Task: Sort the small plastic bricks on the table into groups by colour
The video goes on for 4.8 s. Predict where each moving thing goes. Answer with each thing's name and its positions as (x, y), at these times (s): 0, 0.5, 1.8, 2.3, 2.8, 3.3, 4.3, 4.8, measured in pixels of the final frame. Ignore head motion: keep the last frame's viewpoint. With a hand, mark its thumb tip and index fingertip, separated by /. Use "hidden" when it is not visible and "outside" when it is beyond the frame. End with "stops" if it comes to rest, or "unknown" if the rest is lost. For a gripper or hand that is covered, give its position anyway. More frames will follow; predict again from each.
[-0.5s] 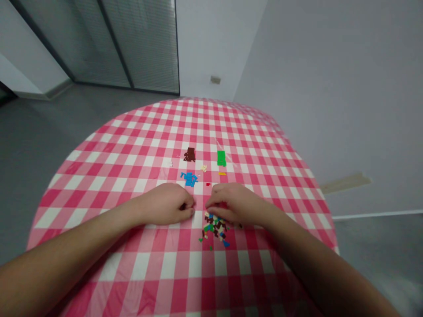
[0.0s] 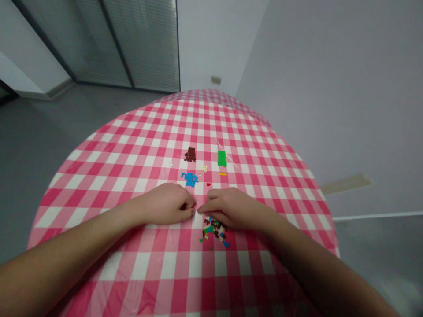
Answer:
small cream brick: (199, 213) (208, 185) (211, 167) (207, 166) stops
small cream brick: hidden hidden hidden hidden hidden (205, 221) (213, 173) (210, 173)
right hand: (207, 214)/(199, 217) (212, 189)/(209, 191) (216, 172)/(212, 167) (216, 173)/(209, 166) (216, 174)/(213, 174) (209, 223)/(205, 227) (216, 175)/(214, 177) (218, 178)/(211, 176)

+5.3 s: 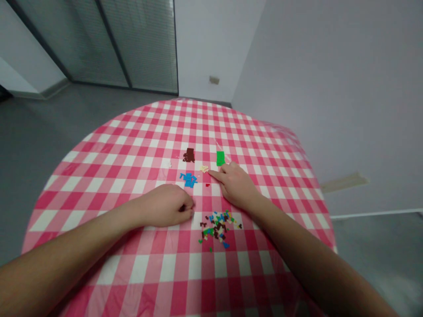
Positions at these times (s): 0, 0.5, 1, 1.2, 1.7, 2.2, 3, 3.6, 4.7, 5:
small brown brick: (202, 225) (202, 225) (202, 225) (202, 223) (188, 172) (181, 162) (183, 160) stops
small brown brick: (207, 217) (207, 217) (207, 217) (207, 217) (207, 217) (207, 217) (207, 217) (206, 219) (207, 188) (207, 188)
left hand: (189, 211)/(178, 219) (190, 212)/(178, 219) (198, 225)/(207, 226) (200, 226)/(205, 228) (187, 173)/(189, 174) (180, 163)/(179, 163) (182, 162)/(180, 166) (187, 170)/(188, 175) (204, 188)/(207, 188) (203, 187)/(207, 188)
right hand: (220, 178)/(209, 173) (219, 177)/(209, 171) (215, 197)/(209, 202) (216, 195)/(210, 198) (216, 188)/(209, 190) (215, 188)/(209, 190) (216, 188)/(209, 189) (208, 222)/(206, 225) (207, 188)/(215, 184) (207, 185)/(215, 183)

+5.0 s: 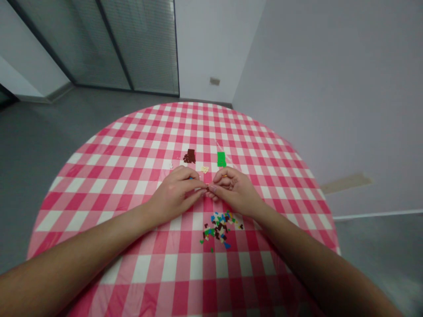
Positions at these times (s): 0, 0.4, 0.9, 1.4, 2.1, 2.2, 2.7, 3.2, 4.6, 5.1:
small brown brick: (208, 188) (208, 188) (183, 158) (175, 157) (177, 158) (177, 158) (182, 157) stops
left hand: (204, 188)/(207, 189) (205, 188)/(207, 188) (182, 160)/(185, 159) (169, 157)/(175, 158) (171, 158)/(176, 158) (172, 158)/(176, 159) (177, 161)/(182, 160) (178, 162)/(183, 160) (201, 198)/(202, 200) (204, 191)/(207, 190)
right hand: (207, 186)/(216, 183) (207, 187)/(214, 185) (209, 184)/(213, 181) (211, 185)/(212, 181) (210, 184)/(213, 181) (210, 185)/(213, 181) (211, 185)/(213, 182) (212, 183)/(212, 181) (210, 193)/(206, 198) (207, 194)/(216, 184)

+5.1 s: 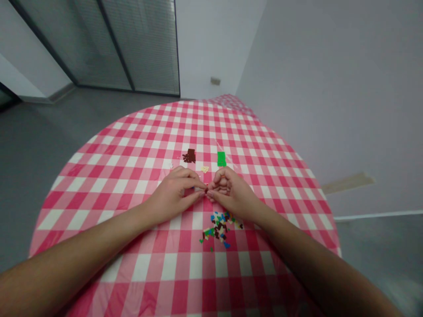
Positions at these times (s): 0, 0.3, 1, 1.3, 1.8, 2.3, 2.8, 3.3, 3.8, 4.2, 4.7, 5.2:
small brown brick: (206, 190) (205, 192) (198, 177) (173, 156) (173, 155) (178, 154) (183, 154) stops
left hand: (204, 191)/(207, 190) (204, 192)/(208, 192) (195, 175)/(197, 175) (172, 152)/(173, 153) (168, 156)/(172, 155) (173, 157)/(178, 152) (174, 158)/(182, 152) (173, 157)/(180, 153) (175, 157)/(180, 157) (187, 182)/(193, 188) (179, 172)/(186, 177) (182, 176)/(189, 181)
right hand: (207, 194)/(216, 184) (207, 193)/(217, 184) (207, 184)/(219, 179) (209, 185)/(215, 176) (211, 185)/(216, 175) (211, 185)/(215, 174) (211, 185)/(215, 175) (212, 184)/(215, 174) (212, 203)/(209, 207) (215, 219)/(211, 226) stops

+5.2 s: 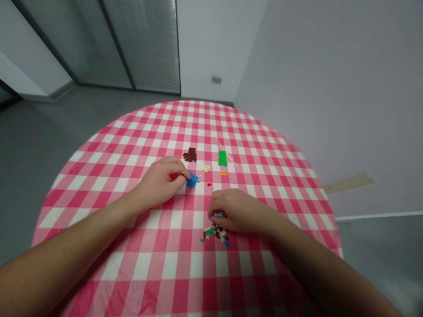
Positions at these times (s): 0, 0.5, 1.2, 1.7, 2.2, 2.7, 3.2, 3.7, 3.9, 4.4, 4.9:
small blue brick: (211, 217) (210, 190) (207, 190) (181, 182) (181, 179) (184, 178) (186, 177) hidden hidden hidden hidden
small blue brick: hidden hidden hidden hidden (216, 217) (216, 215) (212, 193) (206, 194) (205, 195) (204, 195) (180, 180)
left hand: (183, 175)/(190, 180) (197, 185)/(205, 184) (204, 189)/(210, 189) (178, 181)/(180, 184) (180, 179)/(180, 182) (186, 178)/(181, 182) (187, 177)/(183, 180) (204, 194)/(205, 195) (204, 194)/(205, 197) (202, 194)/(204, 198) (176, 179)/(179, 184)
right hand: (215, 218)/(213, 223) (211, 192)/(211, 195) (206, 191)/(207, 192) (213, 203)/(214, 207) (217, 213)/(218, 215) (218, 213)/(220, 215) (214, 194)/(215, 199) (209, 194)/(208, 197) (208, 195)/(207, 199) (206, 196)/(207, 200) (219, 184)/(219, 187)

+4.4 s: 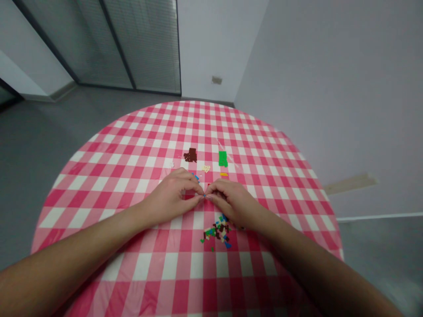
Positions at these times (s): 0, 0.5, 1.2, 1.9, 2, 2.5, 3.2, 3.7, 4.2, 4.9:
small blue brick: (204, 195) (180, 180) (182, 179) (185, 182) (185, 182) hidden hidden hidden hidden hidden
small green brick: hidden (228, 214) (228, 212) (234, 167) (232, 167) (230, 168) (228, 166) stops
small dark brick: hidden hidden hidden hidden hidden hidden hidden (224, 213) (222, 210) (220, 201)
left hand: (202, 194)/(204, 199) (176, 180)/(180, 185) (178, 181)/(180, 186) (186, 182)/(183, 187) (186, 182)/(183, 187) (191, 199)/(190, 205) (194, 214)/(195, 221) (195, 222)/(193, 232) stops
right hand: (207, 196)/(207, 201) (220, 184)/(219, 188) (236, 209)/(229, 215) (236, 168)/(233, 172) (235, 170)/(232, 171) (234, 168)/(232, 172) (232, 171)/(229, 174) (230, 214)/(224, 218) (227, 210)/(225, 216) (224, 202)/(221, 207)

